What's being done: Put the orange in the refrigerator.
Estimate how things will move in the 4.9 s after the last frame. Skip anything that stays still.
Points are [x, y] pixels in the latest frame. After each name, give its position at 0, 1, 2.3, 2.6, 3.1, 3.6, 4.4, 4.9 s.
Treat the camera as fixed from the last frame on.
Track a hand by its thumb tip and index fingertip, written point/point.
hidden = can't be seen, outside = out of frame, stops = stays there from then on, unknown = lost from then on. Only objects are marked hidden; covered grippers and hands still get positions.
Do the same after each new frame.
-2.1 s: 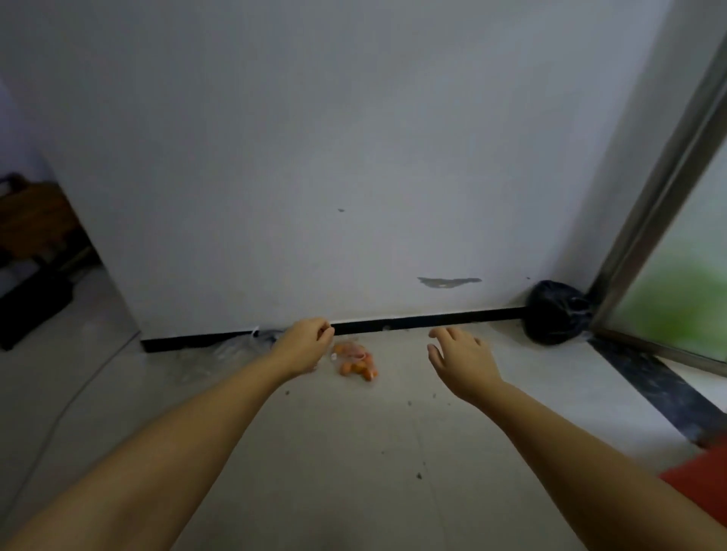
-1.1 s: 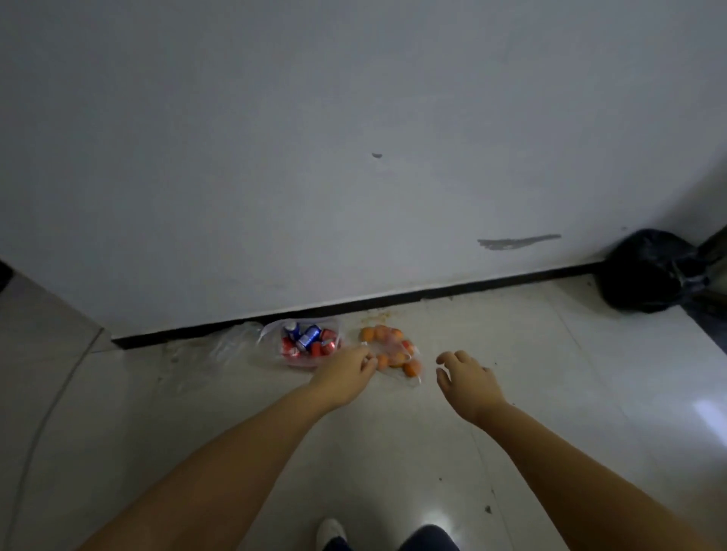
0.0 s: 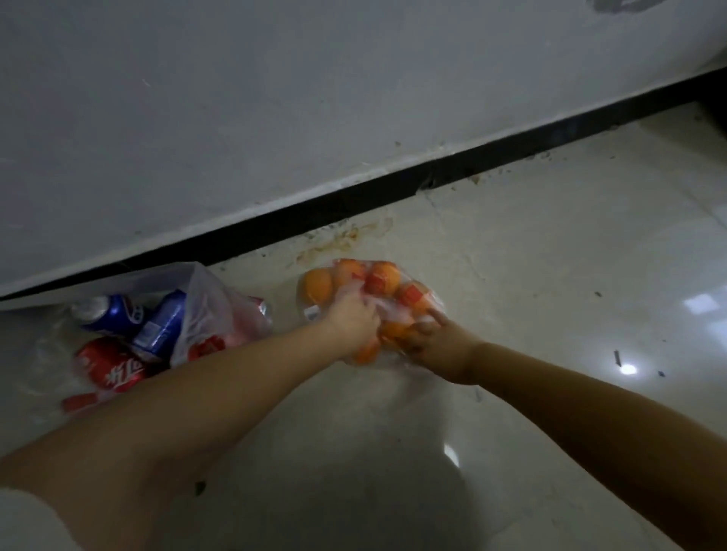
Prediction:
small orange: [365, 351] [365, 351] [375, 363] [386, 438] hidden hidden hidden hidden
large orange: [436, 343] [436, 343] [436, 365] [469, 447] hidden hidden hidden hidden
clear plastic fruit bag: [373, 309] [380, 305] [401, 247] [401, 247] [401, 247] hidden hidden hidden
left hand: [373, 323]/[379, 314] [334, 344]/[328, 334] [392, 382]/[371, 334] [411, 469]/[383, 392] unknown
right hand: [412, 352]/[391, 331] [460, 341]/[445, 297] [421, 389]/[429, 338] [448, 481]/[460, 398] unknown

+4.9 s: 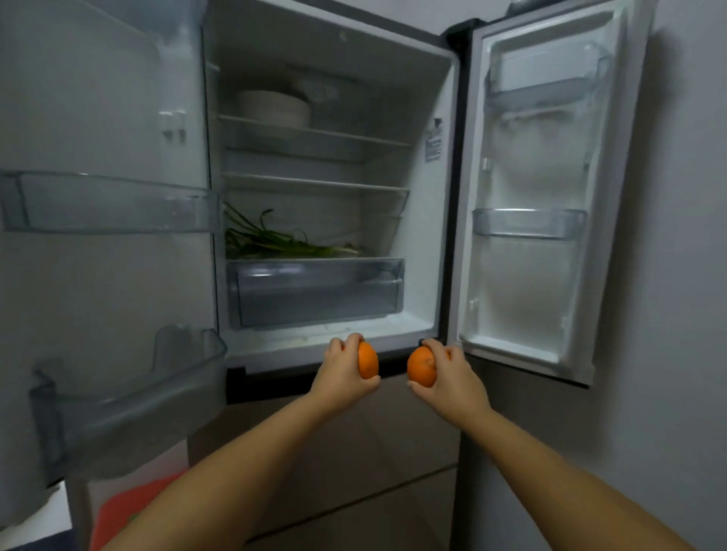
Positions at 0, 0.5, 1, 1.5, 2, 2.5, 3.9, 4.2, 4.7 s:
small orange: [365, 360] [321, 288] [316, 265] [330, 269] [343, 281] [342, 243] [321, 305] stops
large orange: [424, 366] [366, 288] [357, 264] [378, 265] [395, 275] [392, 235] [343, 302] stops
clear refrigerator drawer: [317, 292] [317, 292] [333, 287] [343, 296] [347, 308] [341, 310] stops
left hand: [379, 375]/[364, 338] [328, 278]/[323, 280] [313, 254]/[313, 256] [326, 257]/[325, 259] [343, 266]/[336, 269] [353, 230]/[336, 230] [324, 309]/[325, 289] [324, 275]/[319, 267] [328, 236]/[315, 222]
right hand: [408, 380]/[424, 340] [362, 278]/[362, 279] [358, 253]/[353, 258] [380, 253]/[373, 256] [397, 260]/[386, 264] [386, 227]/[386, 221] [340, 304]/[322, 288] [346, 277]/[336, 267] [360, 233]/[358, 222]

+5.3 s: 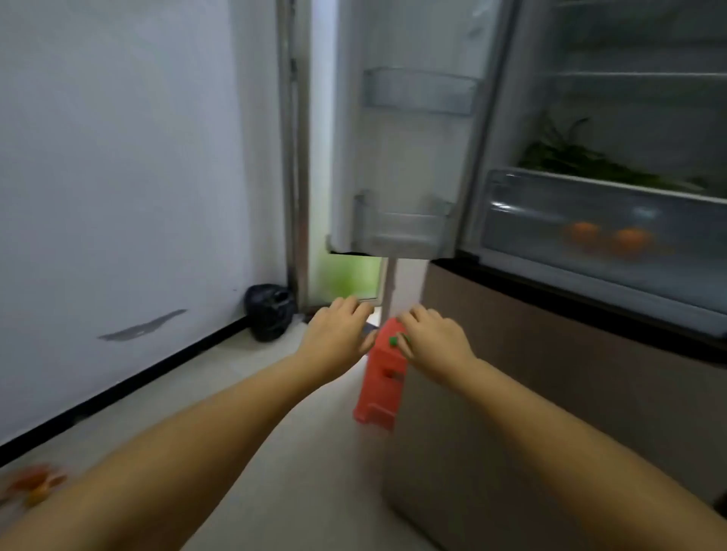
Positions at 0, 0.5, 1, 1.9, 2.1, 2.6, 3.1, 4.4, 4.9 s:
yellowish orange: hidden [35, 497] [35, 497] [35, 497] [35, 497] [35, 497] [45, 494] outside [50, 277]
deep-colored orange: hidden hidden [47, 477] [47, 477] [47, 477] [47, 477] [49, 480] [6, 332] [76, 299]
left hand: [373, 336]/[361, 330] outside outside outside outside [18, 485]/[16, 483] [46, 493]/[44, 483] outside [37, 287]/[62, 264]
right hand: [396, 329]/[401, 313] outside outside outside outside [34, 487]/[24, 487] [50, 485]/[41, 480] outside/[5, 321] [59, 309]/[86, 282]

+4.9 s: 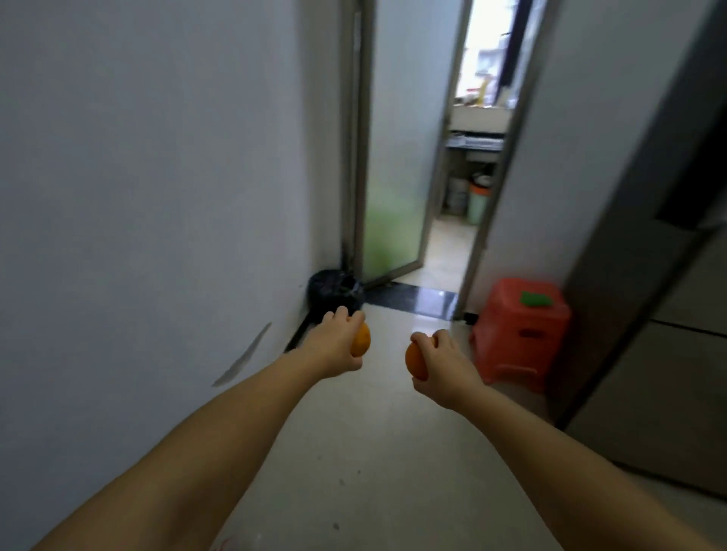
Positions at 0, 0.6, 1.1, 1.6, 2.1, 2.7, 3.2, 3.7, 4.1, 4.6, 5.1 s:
yellowish orange: [359, 339] outside outside outside outside outside outside outside hidden hidden hidden
deep-colored orange: [419, 359] outside outside outside outside outside outside outside hidden hidden hidden
left hand: [361, 358]/[361, 316] outside outside outside outside outside outside outside outside outside outside
right hand: [413, 379]/[412, 332] outside outside outside outside outside outside outside outside outside outside

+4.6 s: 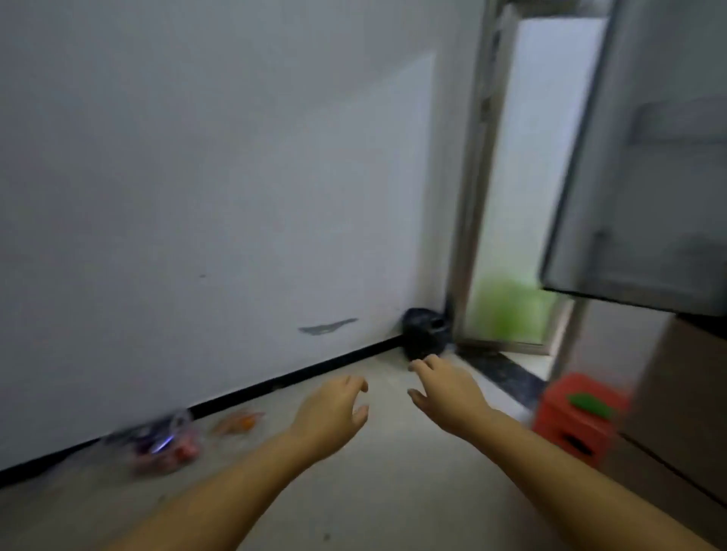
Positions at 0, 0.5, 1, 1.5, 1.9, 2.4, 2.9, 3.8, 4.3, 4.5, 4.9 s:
light orange: hidden hidden hidden [233, 407] [233, 407] [233, 407] [233, 407] [235, 407] [236, 408] [232, 379] [236, 313]
bright orange: hidden [250, 420] [250, 420] [250, 420] [250, 420] [250, 420] [250, 420] [252, 419] [245, 403] [244, 374] [253, 319]
clear plastic fruit bag: [239, 425] [239, 425] [239, 425] [239, 425] [239, 425] [243, 418] [236, 410] [233, 403] [223, 372] stops
left hand: [368, 398]/[366, 380] [155, 437]/[154, 430] [186, 359]/[185, 359] [199, 352]/[201, 354] [233, 402]/[237, 405] [241, 421]/[246, 417] [226, 425]/[231, 410] [242, 420]/[242, 411] [237, 411]/[236, 400] [231, 381]/[234, 371] [235, 315]/[240, 303]
right hand: [406, 382]/[408, 357] [191, 413]/[197, 395] [230, 353]/[236, 349] [231, 349]/[236, 350] [248, 397]/[250, 398] [246, 413]/[243, 409] [243, 414]/[235, 406] [251, 425]/[250, 411] [244, 411]/[242, 398] [243, 381]/[241, 370] [250, 326]/[253, 314]

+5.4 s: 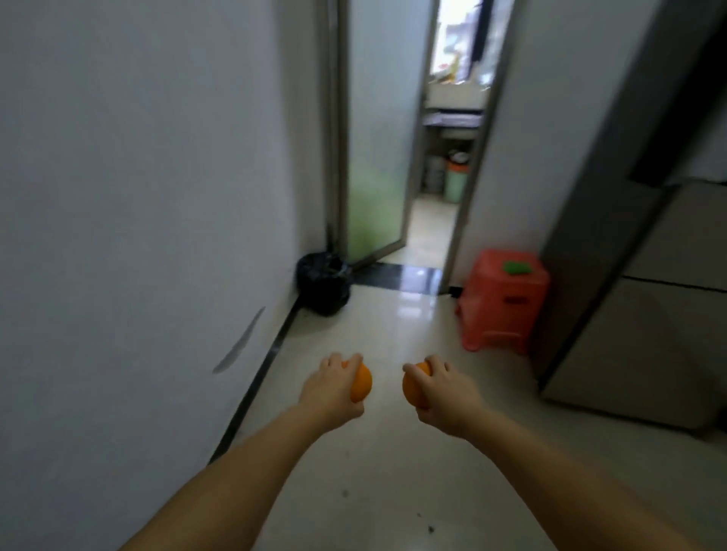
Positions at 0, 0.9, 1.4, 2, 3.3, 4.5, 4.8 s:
light orange: [358, 382] outside outside outside outside hidden hidden
bright orange: [417, 385] outside outside outside outside hidden hidden
left hand: [364, 401]/[361, 352] outside outside outside outside outside outside
right hand: [418, 406]/[405, 360] outside outside outside outside outside outside

